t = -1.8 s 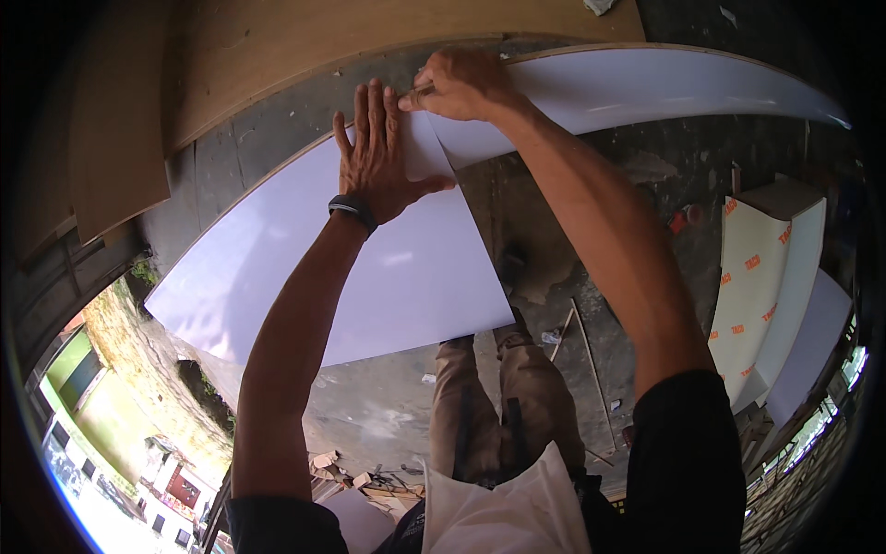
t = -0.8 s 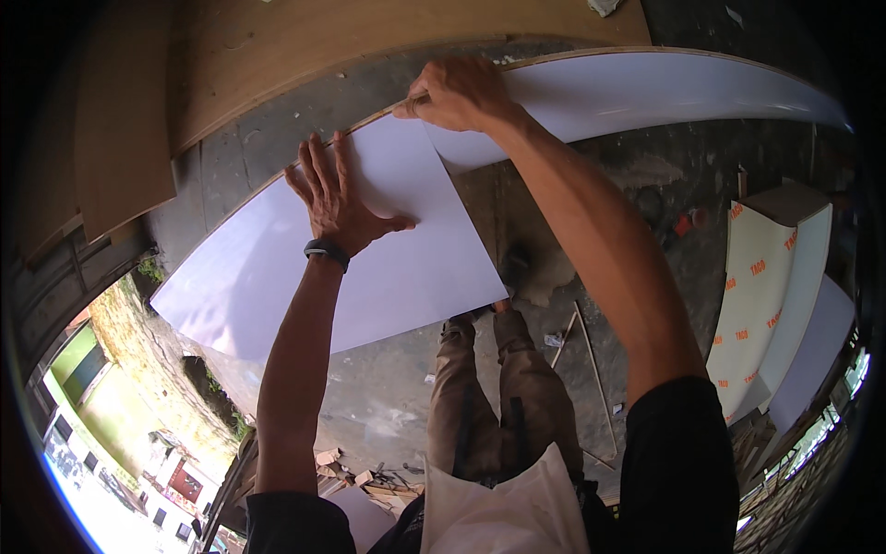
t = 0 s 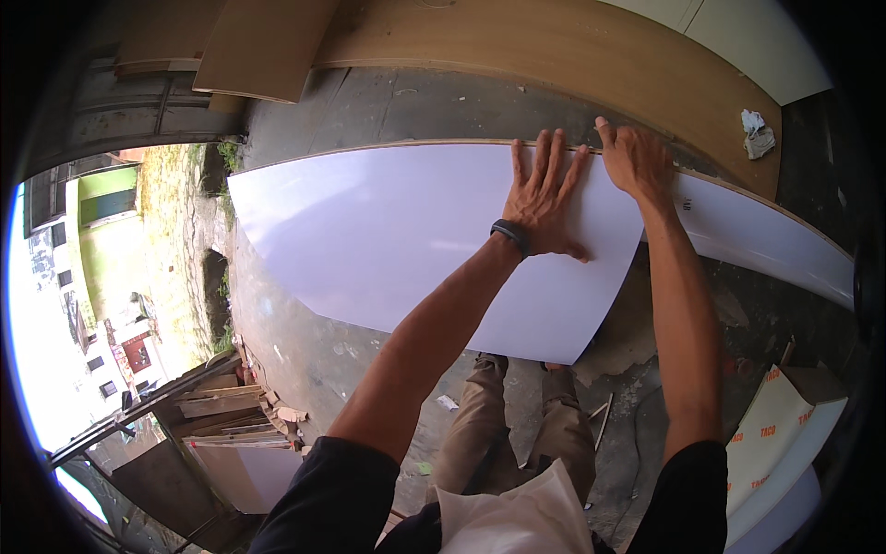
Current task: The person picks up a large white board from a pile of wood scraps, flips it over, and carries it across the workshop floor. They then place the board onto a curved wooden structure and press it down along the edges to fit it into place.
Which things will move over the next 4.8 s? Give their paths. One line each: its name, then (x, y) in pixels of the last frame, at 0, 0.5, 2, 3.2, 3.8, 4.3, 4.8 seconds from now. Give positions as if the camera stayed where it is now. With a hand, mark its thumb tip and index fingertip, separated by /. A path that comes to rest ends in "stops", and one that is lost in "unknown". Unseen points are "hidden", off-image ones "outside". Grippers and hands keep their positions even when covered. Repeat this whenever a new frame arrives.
large white laminate sheet: (436, 235) (396, 244) (401, 223) (432, 225) (407, 230) (434, 231) (418, 234)
left hand: (582, 259)/(583, 145) (378, 172)/(355, 132) (276, 161)/(282, 165) (394, 116)/(377, 149) (403, 113)/(386, 152) stops
right hand: (602, 118)/(622, 149) (621, 122)/(653, 161) (635, 134)/(661, 168) (598, 118)/(626, 138) (592, 109)/(616, 121) (540, 162)/(561, 134) (465, 164)/(502, 121)

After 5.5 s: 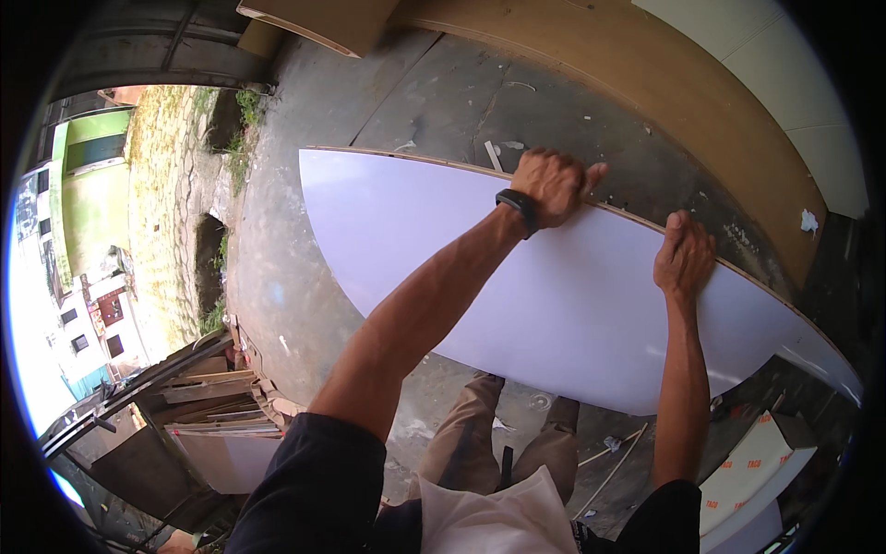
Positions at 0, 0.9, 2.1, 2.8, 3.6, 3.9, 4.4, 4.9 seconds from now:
large white laminate sheet: (533, 288) (461, 253) (456, 259) (409, 262) (427, 250) (436, 254) (454, 257) (485, 272)
left hand: (603, 169)/(566, 189) (348, 114)/(332, 143) (323, 149)/(329, 145) (329, 146)/(332, 147) (326, 144)/(331, 145) (327, 144)/(332, 144) (319, 143)/(294, 135) (521, 185)/(497, 163)
right hand: (674, 214)/(673, 228) (687, 230)/(682, 237) (677, 221)/(682, 234) (369, 199)/(377, 146) (467, 172)/(504, 126) (600, 193)/(631, 170) (660, 204)/(670, 225) (649, 205)/(663, 228)

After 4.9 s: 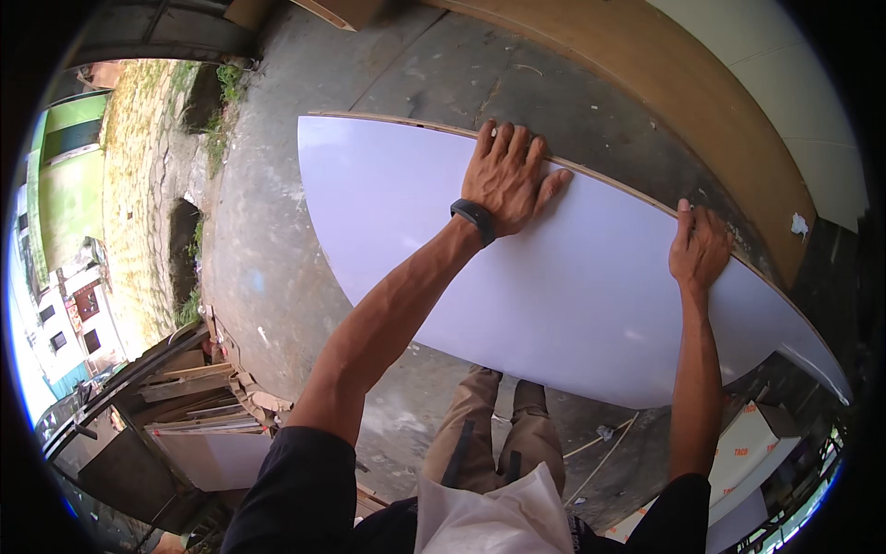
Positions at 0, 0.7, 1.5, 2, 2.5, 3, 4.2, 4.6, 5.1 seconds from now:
large white laminate sheet: (515, 263) (637, 306) (678, 322) (669, 320) (666, 320) (686, 340) (692, 328) (692, 333) (719, 352)
left hand: (564, 172)/(534, 146) (629, 187)/(589, 174) (599, 168)/(567, 152) (591, 155)/(557, 141) (736, 262)/(733, 238) (788, 303)/(774, 273) (775, 295)/(767, 276) (779, 299)/(768, 276) (774, 290)/(763, 273)
right hand: (683, 202)/(690, 225) (758, 269)/(761, 267) (783, 287)/(794, 277) (789, 311)/(799, 308) (785, 295)/(790, 290) (793, 288)/(790, 279) (793, 293)/(790, 277) (794, 304)/(793, 297) (788, 305)/(791, 292)

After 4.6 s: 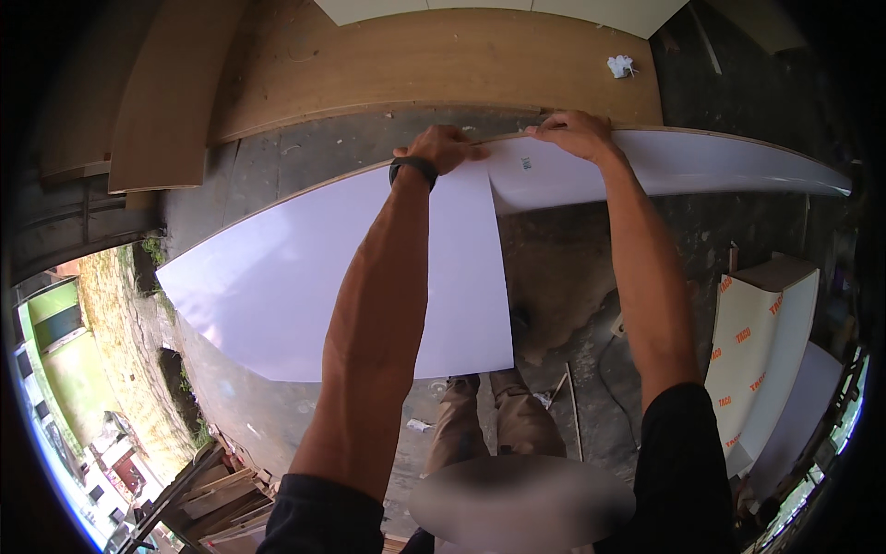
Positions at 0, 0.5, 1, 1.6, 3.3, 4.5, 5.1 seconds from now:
large white laminate sheet: (336, 274) (385, 270) (403, 265) (392, 266) (388, 262) (394, 275) (392, 276)
left hand: (484, 156)/(463, 148) (465, 155)/(446, 153) (465, 157)/(445, 157) (466, 157)/(445, 157) (475, 153)/(455, 143) (491, 187)/(463, 144) (488, 184)/(459, 140)
right hand: (532, 137)/(551, 131) (513, 147)/(534, 130) (490, 183)/(561, 119) (473, 194)/(530, 122) (474, 216)/(513, 139) (475, 214)/(517, 136) (474, 218)/(515, 152)

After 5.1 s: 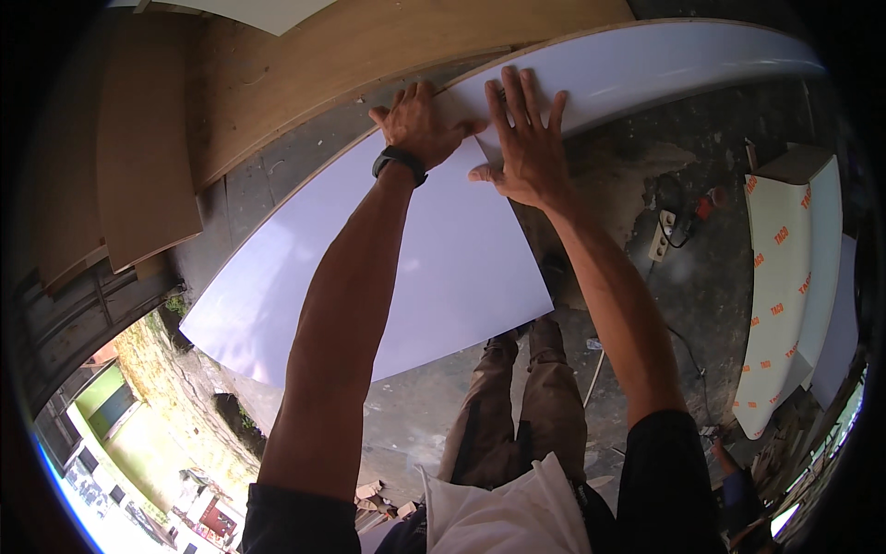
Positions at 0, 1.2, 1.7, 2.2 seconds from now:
large white laminate sheet: (401, 256) (410, 267) (345, 302) (300, 311)
left hand: (476, 130)/(431, 94) (448, 92)/(437, 91) (287, 207)/(270, 191) (200, 292)/(204, 293)
right hand: (472, 170)/(493, 86) (600, 332)/(613, 314) (617, 367)/(620, 365) (585, 436)/(594, 436)

